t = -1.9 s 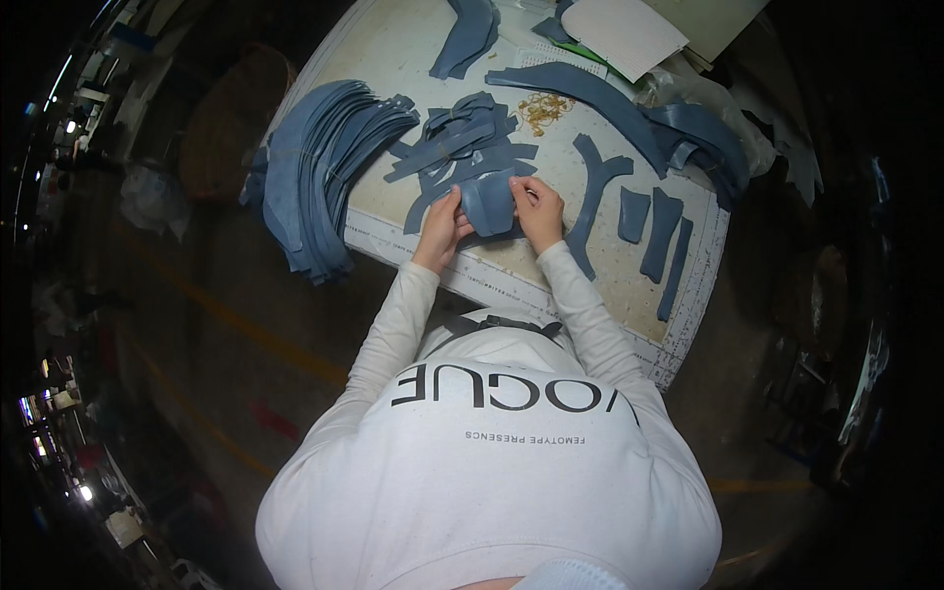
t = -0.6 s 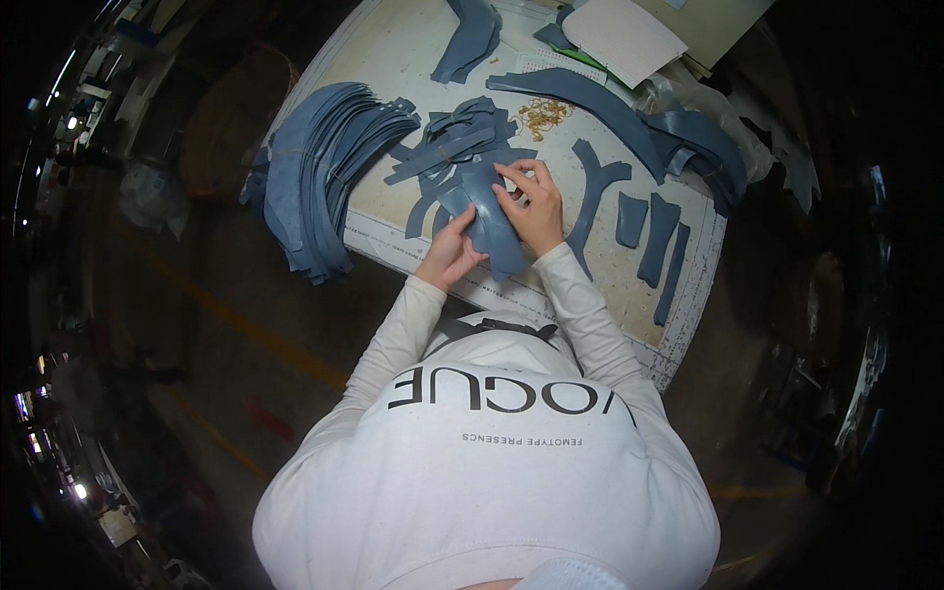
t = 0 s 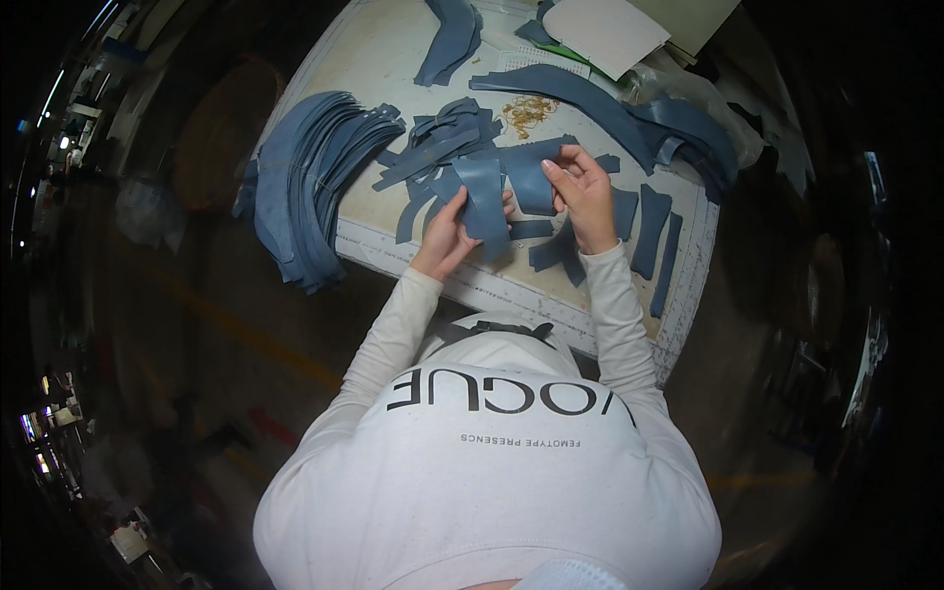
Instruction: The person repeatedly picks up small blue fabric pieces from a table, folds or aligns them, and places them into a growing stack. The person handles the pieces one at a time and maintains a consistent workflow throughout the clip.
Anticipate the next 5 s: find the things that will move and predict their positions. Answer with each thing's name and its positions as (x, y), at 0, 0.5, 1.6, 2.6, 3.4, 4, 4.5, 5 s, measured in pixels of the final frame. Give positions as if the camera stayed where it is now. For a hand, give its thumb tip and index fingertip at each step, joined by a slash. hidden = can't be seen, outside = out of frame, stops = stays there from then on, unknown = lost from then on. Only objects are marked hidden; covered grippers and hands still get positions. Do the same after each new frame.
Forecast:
short tapered blue fabric pieces: (448, 186) (505, 174) (572, 210) (617, 201) (622, 211) stops
long flared blue fabric piece: (484, 201) (541, 193) (651, 228) stops
straight blue fabric strip: (528, 230) (528, 230) (528, 230) (528, 230) (528, 230) (525, 224) (603, 210) (678, 252)
left hand: (461, 188)/(493, 188) (527, 184)/(539, 181) (563, 213)/(561, 191) (407, 195)/(411, 188) (479, 189)/(488, 194) (521, 228)/(519, 220) (587, 216)/(584, 220) (661, 283)/(663, 298)
right hand: (546, 164)/(548, 154) (557, 190)/(572, 170) (601, 214)/(606, 213) (606, 203)/(615, 186) (502, 186)/(515, 179) (535, 219)/(544, 210) (601, 215)/(600, 213) (687, 214)/(691, 209)

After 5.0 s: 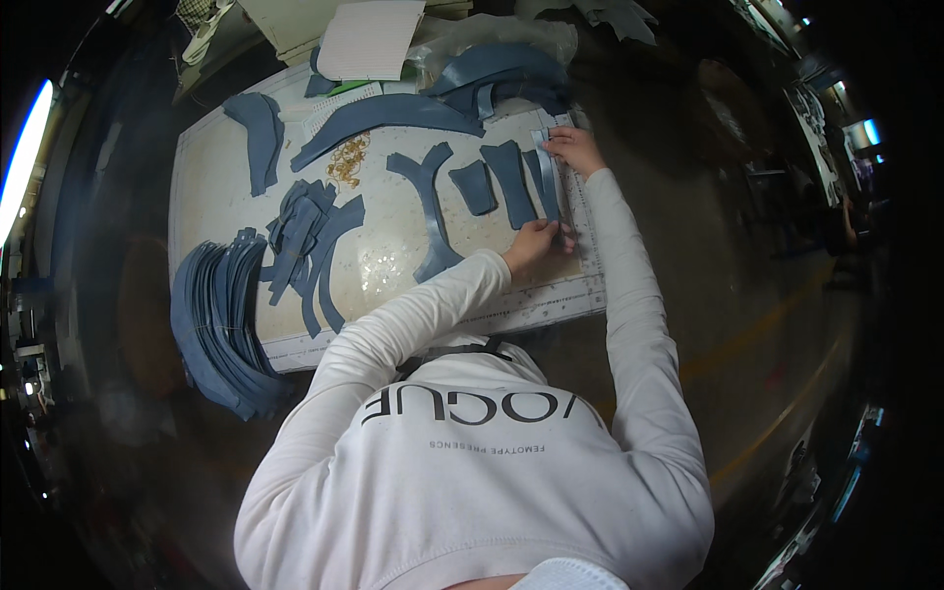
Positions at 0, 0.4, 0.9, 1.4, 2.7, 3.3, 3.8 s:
straight blue fabric strip: (549, 183) (546, 199) (540, 200) (532, 202) stops
curved blue fabric strip: (325, 252) (325, 252) (325, 252) (315, 266) (370, 275) (367, 300) (298, 282)
curved blue fabric strip: (308, 295) (308, 295) (308, 295) hidden hidden (351, 222) (279, 227)
left hand: (556, 220)/(567, 231) (561, 271)/(562, 277) (289, 289)/(283, 292) (310, 293)/(310, 289) (359, 211)/(351, 205) (354, 242)/(337, 232) (274, 236)/(273, 223)
right hand: (540, 143)/(542, 135) (537, 163)/(545, 139) (518, 156)/(520, 129) (354, 224)/(349, 208) (373, 203)/(382, 194) (394, 277)/(382, 278) (353, 259)/(347, 246)

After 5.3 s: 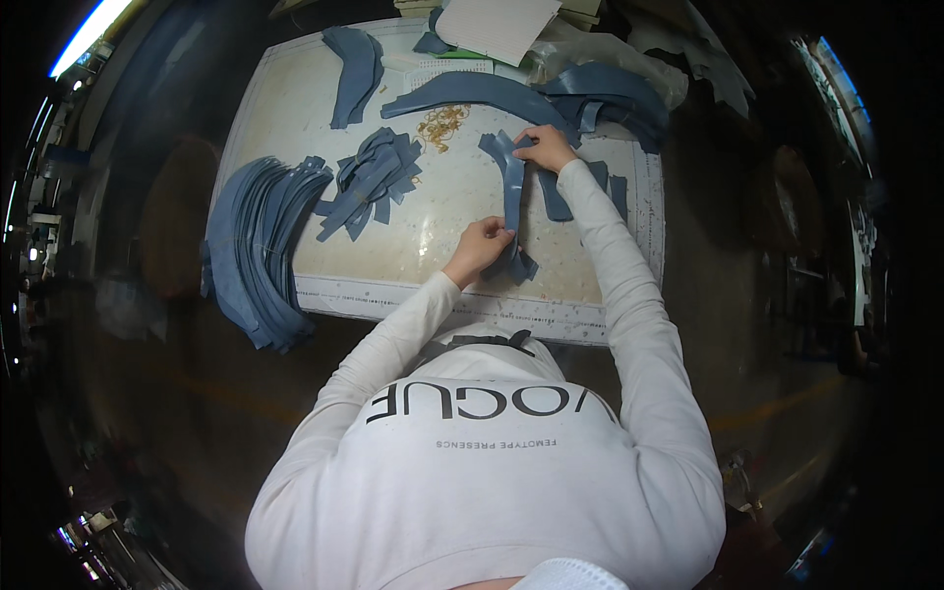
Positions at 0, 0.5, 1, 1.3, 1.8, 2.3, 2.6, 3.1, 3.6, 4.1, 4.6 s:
curved blue fabric strip: (513, 187) (511, 202) (510, 206) (501, 183) (507, 200) (507, 200) hidden hidden hidden hidden hidden
bundle of blue fabric pieces: (363, 186) (363, 186) (363, 186) (362, 176) (373, 219) (372, 199) (389, 212) (322, 190) (372, 220) hidden hidden
yellow rubber band: hidden hidden hidden hidden hidden hidden (423, 209) (445, 163) (433, 172) (421, 182) (421, 182)
short tapered blue fabric pieces: hidden hidden hidden hidden hidden hidden hidden hidden hidden (406, 232) (431, 212)
left hand: (514, 234)/(516, 230) (491, 205)/(488, 196) (496, 197)/(497, 178) (375, 192)/(359, 174) (375, 189)/(382, 184) (403, 178)/(408, 174) (398, 178)/(409, 178) (316, 155)/(322, 143) (337, 235)/(324, 223) (365, 237)/(363, 231) (423, 221)/(409, 207)
right hand: (513, 157)/(513, 144) (524, 164)/(536, 167) (510, 180)/(525, 181) (492, 201)/(502, 203) (397, 225)/(391, 199) (414, 236)/(419, 223) (436, 212)/(443, 203) (446, 162)/(454, 159) (425, 208)/(429, 207) (447, 254)/(445, 247) (454, 216)/(457, 210)

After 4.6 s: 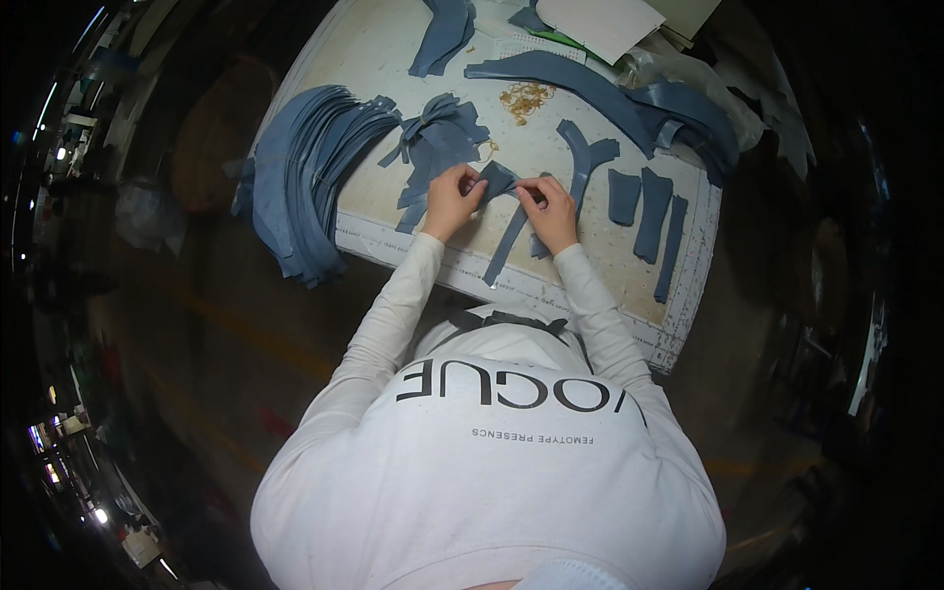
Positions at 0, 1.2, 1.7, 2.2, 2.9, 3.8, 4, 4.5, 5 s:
short tapered blue fabric pieces: (496, 181) (407, 212) (426, 201) (466, 184) (445, 168) (489, 175) (500, 166) (571, 184) (585, 197)
long flared blue fabric pieces: (420, 184) (471, 198) (470, 219) (506, 190) (489, 182) (523, 198) (531, 178) (601, 201) (649, 208)
left hand: (485, 188)/(473, 170) (406, 202)/(416, 193) (441, 190)/(460, 187) (488, 190)/(490, 181) (460, 166)/(477, 161) (506, 172)/(528, 173) (511, 163)/(531, 166) (586, 190)/(593, 192) (586, 190)/(597, 193)
right hand: (519, 191)/(522, 185) (508, 192)/(514, 172) (476, 168)/(470, 160) (521, 186)/(524, 183) (528, 211)/(536, 202) (537, 142)/(536, 134) (548, 173)/(551, 168) (613, 203)/(616, 196) (658, 212)/(666, 206)

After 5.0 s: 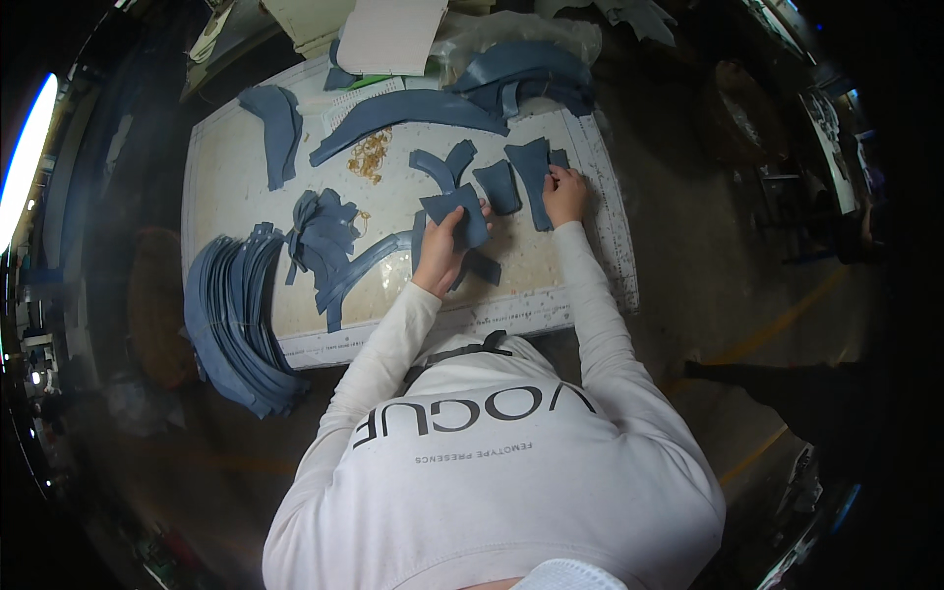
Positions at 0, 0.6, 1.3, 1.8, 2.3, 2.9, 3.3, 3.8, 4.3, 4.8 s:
short tapered blue fabric pieces: (459, 214) (451, 222) (492, 180) (496, 186) stops
pair of straight blue fabric strips: (358, 264) (358, 264) (358, 264) (358, 261) (349, 275) (372, 279) (380, 283) (400, 261) (563, 168) (571, 199)
left hand: (458, 206)/(472, 200) (427, 200)/(459, 196) (303, 286)/(304, 282) (330, 297)/(320, 295) (325, 314)/(326, 317) (363, 267)/(349, 265) (353, 255)/(352, 249) (371, 214)/(380, 214) (557, 204)/(571, 218) (572, 264)/(574, 271)
right hand: (543, 175)/(548, 165) (465, 212)/(470, 214) (488, 191)/(501, 158) (416, 224)/(409, 215) (397, 260)/(398, 249) (390, 284)/(389, 273) (378, 265)/(375, 258) (389, 222)/(392, 213) (557, 118)/(558, 113) (556, 161)/(565, 136)

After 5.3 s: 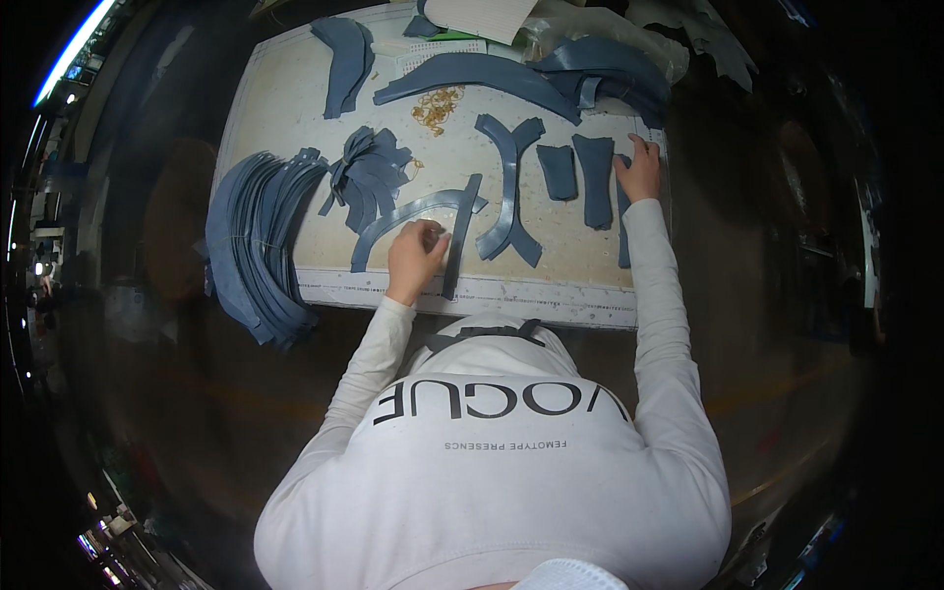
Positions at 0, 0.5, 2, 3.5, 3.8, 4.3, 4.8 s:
thin blue fabric strips: (460, 235) (425, 211) (454, 100) stops
curved blue fabric strip: (404, 212) (404, 212) (404, 212) (447, 204) (481, 150) (512, 178) (510, 184)
left hand: (444, 236)/(435, 229) (412, 224)/(412, 217) (372, 205)/(375, 191) (441, 215)/(441, 213) (475, 200)/(481, 199) (509, 219)/(499, 202) (498, 181)/(501, 163)
right hand: (613, 157)/(623, 137) (454, 199)/(451, 194) (391, 162)/(388, 152) (454, 209)/(449, 216) (484, 146)/(491, 147) (515, 138)/(531, 133) (520, 148)/(527, 149)

